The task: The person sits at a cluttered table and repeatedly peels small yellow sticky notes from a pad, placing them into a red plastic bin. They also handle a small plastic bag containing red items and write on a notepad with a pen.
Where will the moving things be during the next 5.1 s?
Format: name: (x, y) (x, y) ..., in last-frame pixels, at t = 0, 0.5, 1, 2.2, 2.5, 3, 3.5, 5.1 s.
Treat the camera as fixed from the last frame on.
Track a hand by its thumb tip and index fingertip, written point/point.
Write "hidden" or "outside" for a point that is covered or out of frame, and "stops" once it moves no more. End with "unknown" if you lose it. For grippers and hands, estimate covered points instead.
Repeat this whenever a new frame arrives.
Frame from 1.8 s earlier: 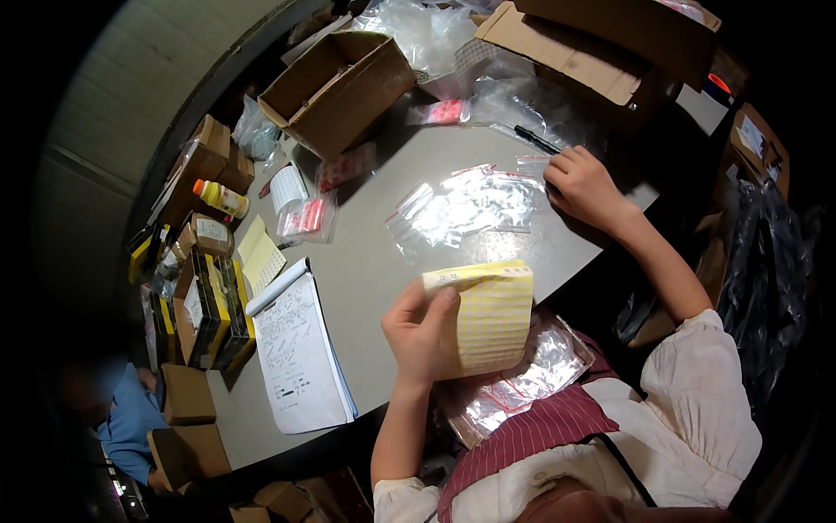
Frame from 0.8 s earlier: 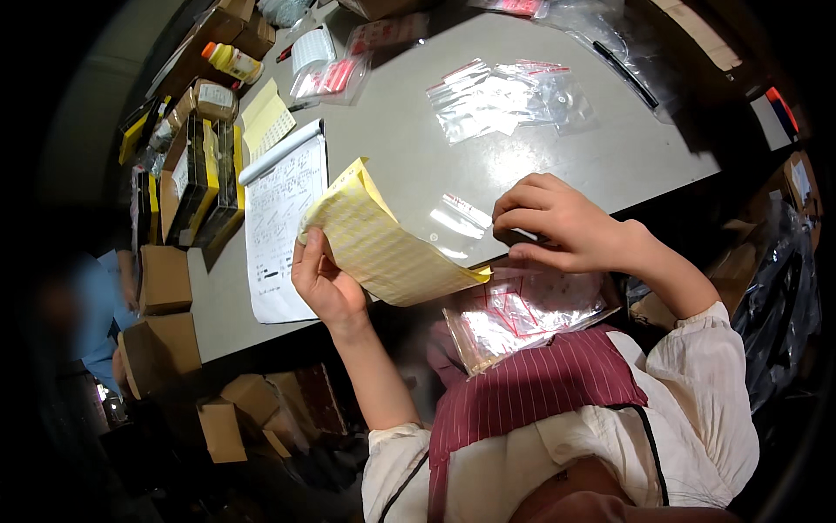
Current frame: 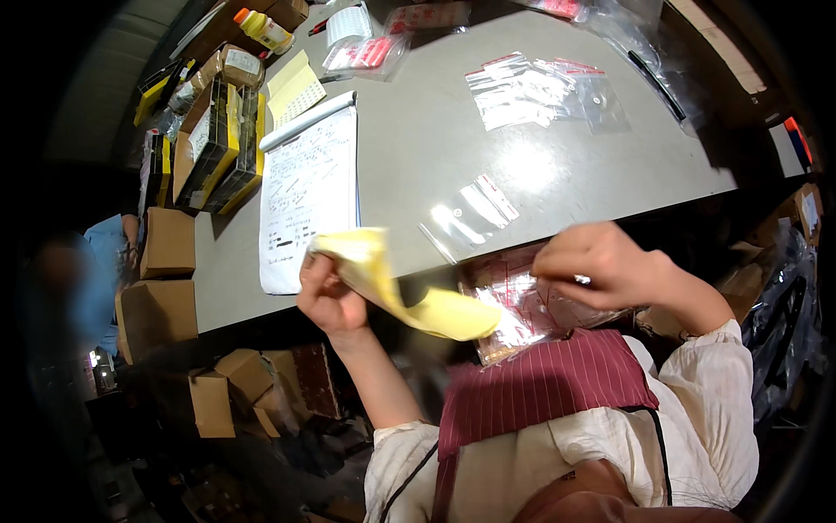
large yellow sticker sheet: (398, 294) (440, 300) (461, 301) (507, 274) (533, 257) (519, 244) (513, 246) (539, 233)
left hand: (318, 260)/(321, 229) (400, 287)/(394, 263) (422, 282)/(416, 265) (481, 248)/(477, 235) (502, 234)/(496, 223) (488, 220)/(484, 214) (475, 226)/(476, 212) (517, 198)/(514, 194)
right hand: (558, 286)/(546, 273) (492, 269)/(485, 244) (498, 256)/(492, 242) (514, 243)/(507, 224) (544, 184)/(548, 174) (620, 135)/(617, 123) (622, 180)/(613, 151) (595, 109)/(597, 101)

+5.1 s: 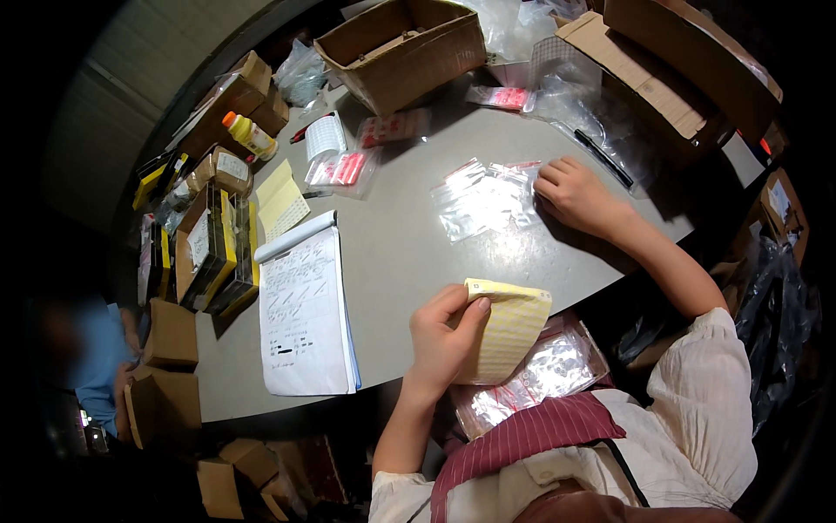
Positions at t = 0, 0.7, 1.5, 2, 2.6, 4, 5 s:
large yellow sticker sheet: (504, 329) (493, 337) (493, 362) (509, 358) (510, 344) (484, 327) (474, 323)
left hand: (482, 303)/(479, 299) (460, 316)/(459, 311) (470, 361)/(475, 345) (484, 352)/(494, 336) (474, 339)/(477, 326) (454, 326)/(457, 313) (434, 306)/(436, 295)
right hand: (547, 198)/(547, 190) (593, 238)/(581, 221) (521, 348)/(511, 330) (507, 345)/(501, 332) (528, 256)/(528, 245) (540, 300)/(531, 279) (510, 265)/(507, 259)

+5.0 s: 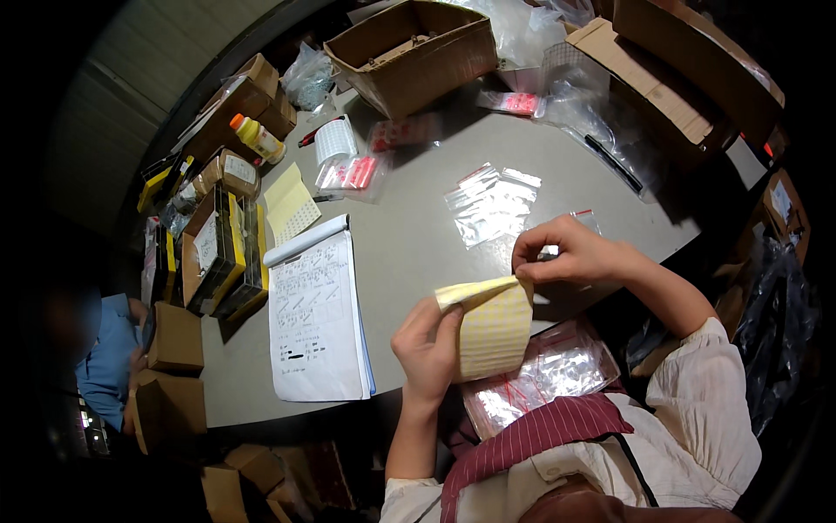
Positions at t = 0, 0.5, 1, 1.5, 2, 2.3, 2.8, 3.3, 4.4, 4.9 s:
large yellow sticker sheet: (491, 327) (458, 328) (465, 332) (473, 327) (426, 331) (376, 365) (320, 410) (317, 414) (370, 470) (365, 485)
shallow cardboard tray of zip bags: (541, 379) (541, 379) (541, 379) (541, 379) (541, 379) (541, 379) (541, 379) (541, 379) (554, 374) (603, 265)
bunch of small clear zip bags: (564, 237) (564, 237) (564, 237) (564, 237) (564, 237) (564, 237) (564, 237) (538, 290) (572, 392) hidden
left hand: (452, 309)/(454, 299) (416, 312)/(415, 295) (424, 318)/(426, 307) (430, 314)/(431, 302) (372, 330)/(368, 314) (311, 362)/(302, 339) (256, 417)/(253, 394) (257, 424)/(251, 400) (298, 469)/(293, 449) (307, 495)/(308, 483)
right hand: (527, 269)/(524, 263) (556, 214)/(551, 207) (509, 292)/(499, 272) (508, 265)/(508, 265) (525, 209)/(513, 199) (551, 222)/(530, 210) (583, 198)/(567, 170) (548, 313)/(530, 250) (625, 398)/(621, 391) (663, 332)/(664, 318)

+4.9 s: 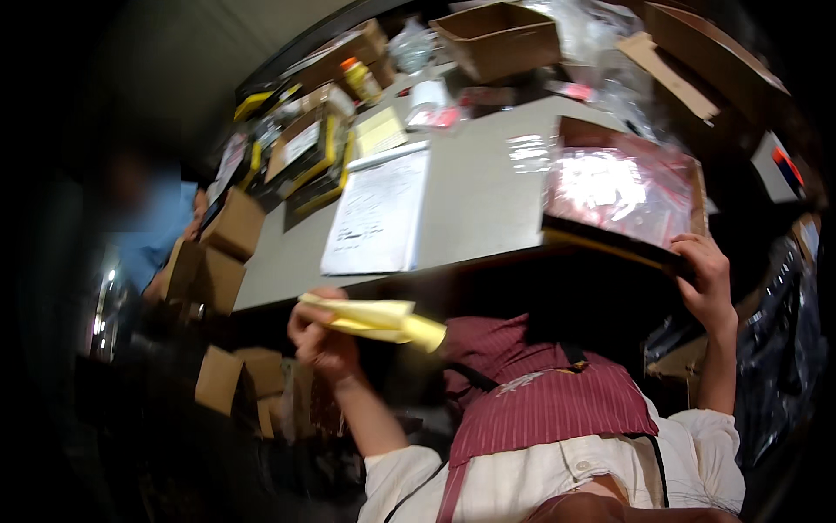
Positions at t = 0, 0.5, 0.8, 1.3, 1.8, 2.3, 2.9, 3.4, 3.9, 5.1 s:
large yellow sticker sheet: (379, 320) (446, 292) (479, 264) (503, 186) (539, 58) (555, 100) stops
shallow cardboard tray of zip bags: (622, 194) (602, 177) stops
clear packet with red print: (435, 116) (435, 116) (435, 116) (435, 116) (435, 116) (435, 116) (439, 118) (515, 148) (500, 152) (504, 117)
thin stack of empty zip bags: (528, 153) (528, 153) (528, 153) (528, 153) (528, 153) (498, 137) (498, 109) (507, 62) (509, 58) (497, 92)
left hand: (315, 332)/(322, 320) (408, 312)/(413, 316) (452, 288)/(432, 247) (436, 226)/(437, 221) (489, 132)/(474, 121) (504, 145)/(498, 138) (459, 141)/(449, 134) (519, 166)/(511, 140) (516, 169)/(504, 138) (533, 138)/(486, 95)
right hand: (676, 272)/(675, 254) (521, 324)/(498, 272) (507, 266)/(485, 239) (559, 141)/(548, 131) (581, 49)/(582, 55) (517, 136)/(501, 114) (507, 127)/(509, 131) (509, 84)/(508, 88) (511, 83)/(508, 82) (506, 103)/(501, 105)

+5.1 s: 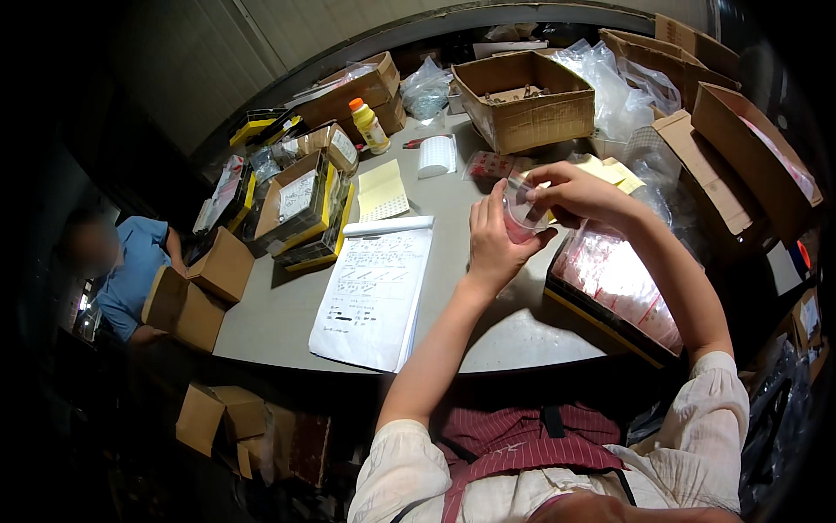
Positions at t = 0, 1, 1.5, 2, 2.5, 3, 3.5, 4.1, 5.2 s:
clear packet with red print: (522, 216) (520, 225) (508, 233) (510, 248) (511, 246) (517, 278) (500, 255) (506, 243) (440, 372)
left hand: (549, 235)/(505, 181) (544, 227)/(492, 174) (504, 208)/(494, 182) (486, 202)/(485, 201) (497, 219)/(496, 219) (501, 228)/(500, 230) (458, 211)/(461, 211) (459, 204)/(463, 202) (394, 366)/(400, 363)
right hand: (527, 199)/(520, 196) (519, 227)/(522, 229) (537, 208)/(534, 204) (531, 207)/(539, 200) (516, 222)/(515, 210) (525, 234)/(526, 223) (535, 221)/(539, 214) (534, 206)/(537, 203) (507, 362)/(501, 338)

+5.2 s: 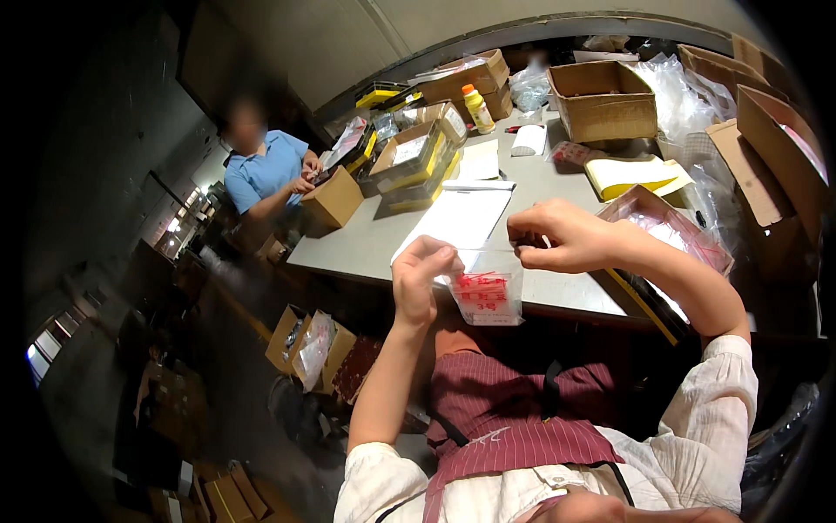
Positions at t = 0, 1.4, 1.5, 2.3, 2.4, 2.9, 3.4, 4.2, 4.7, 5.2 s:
shallow cardboard tray of zip bags: (664, 248) (664, 248) (664, 248) (664, 248) (664, 248) (664, 248) (669, 295) (497, 220) (409, 232) (381, 224)
clear packet with red print: (485, 289) (398, 242) (398, 242) (398, 242) (398, 242) (398, 242) (398, 242) (398, 242) (339, 269) (415, 206)
left hand: (446, 251)/(452, 253) (400, 293)/(386, 283) (403, 300)/(389, 289) (476, 319)/(485, 303) (474, 330)/(482, 317) (457, 333)/(476, 301) (440, 252)/(436, 231) (457, 266)/(448, 236) (337, 286)/(339, 285) (418, 261)/(424, 236)
right hand: (524, 259)/(527, 247) (600, 336)/(574, 291) (599, 332)/(572, 290) (591, 346)/(566, 311) (588, 350)/(564, 316) (629, 404)/(625, 376) (707, 357)/(713, 363) (560, 239)/(563, 243) (464, 228)/(474, 224) (429, 222)/(432, 230)

